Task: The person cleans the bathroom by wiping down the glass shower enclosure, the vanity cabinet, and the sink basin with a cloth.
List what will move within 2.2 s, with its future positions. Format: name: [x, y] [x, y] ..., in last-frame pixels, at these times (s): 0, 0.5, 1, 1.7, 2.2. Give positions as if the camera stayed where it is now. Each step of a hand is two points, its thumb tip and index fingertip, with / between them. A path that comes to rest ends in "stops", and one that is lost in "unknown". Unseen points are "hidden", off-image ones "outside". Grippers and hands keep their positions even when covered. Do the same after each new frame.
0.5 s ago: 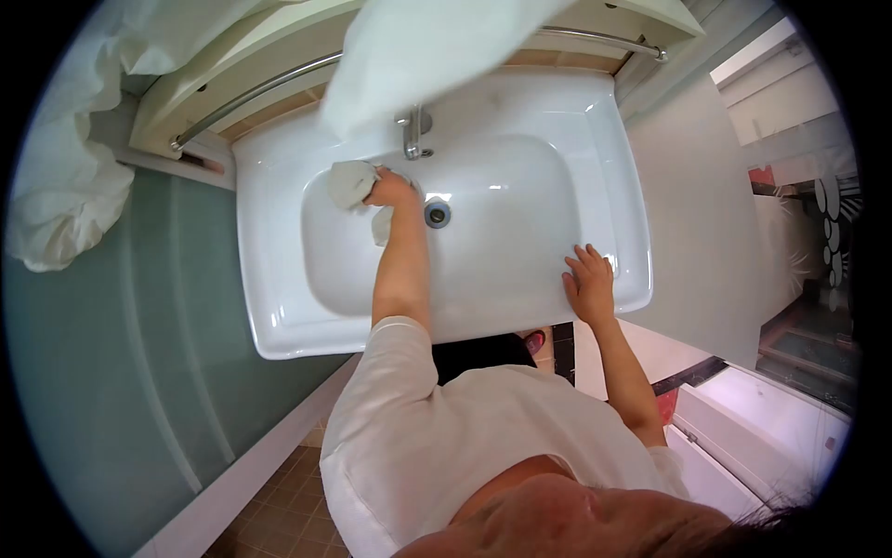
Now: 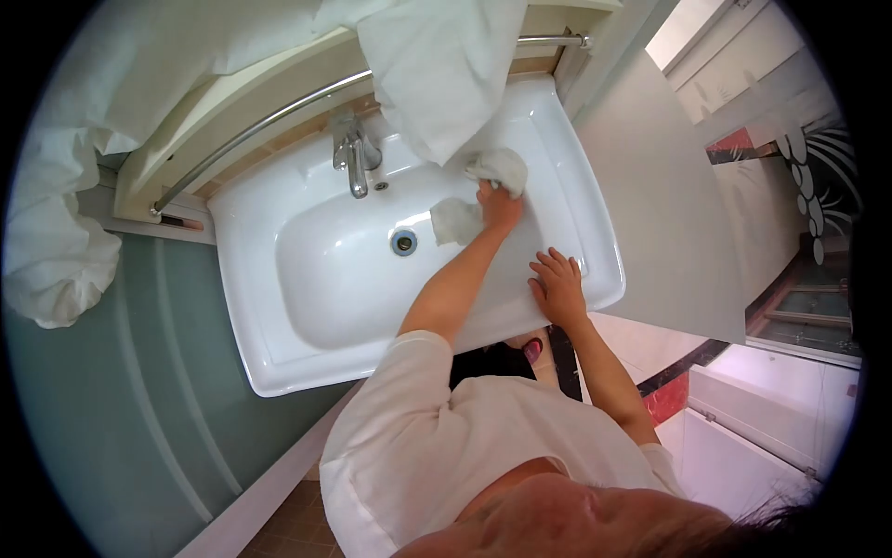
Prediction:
crumpled grey cleaning cloth: [484, 191] [492, 249] [502, 235] [498, 249] [500, 248]
large white sheet: [425, 63] [425, 63] [425, 63] [459, 52] outside
left hand: [519, 197]/[501, 179] [471, 221]/[482, 223] [461, 118]/[431, 101] [402, 48]/[412, 35] outside
right hand: [534, 284]/[535, 263] [512, 270]/[521, 231] [526, 263]/[535, 231] stops

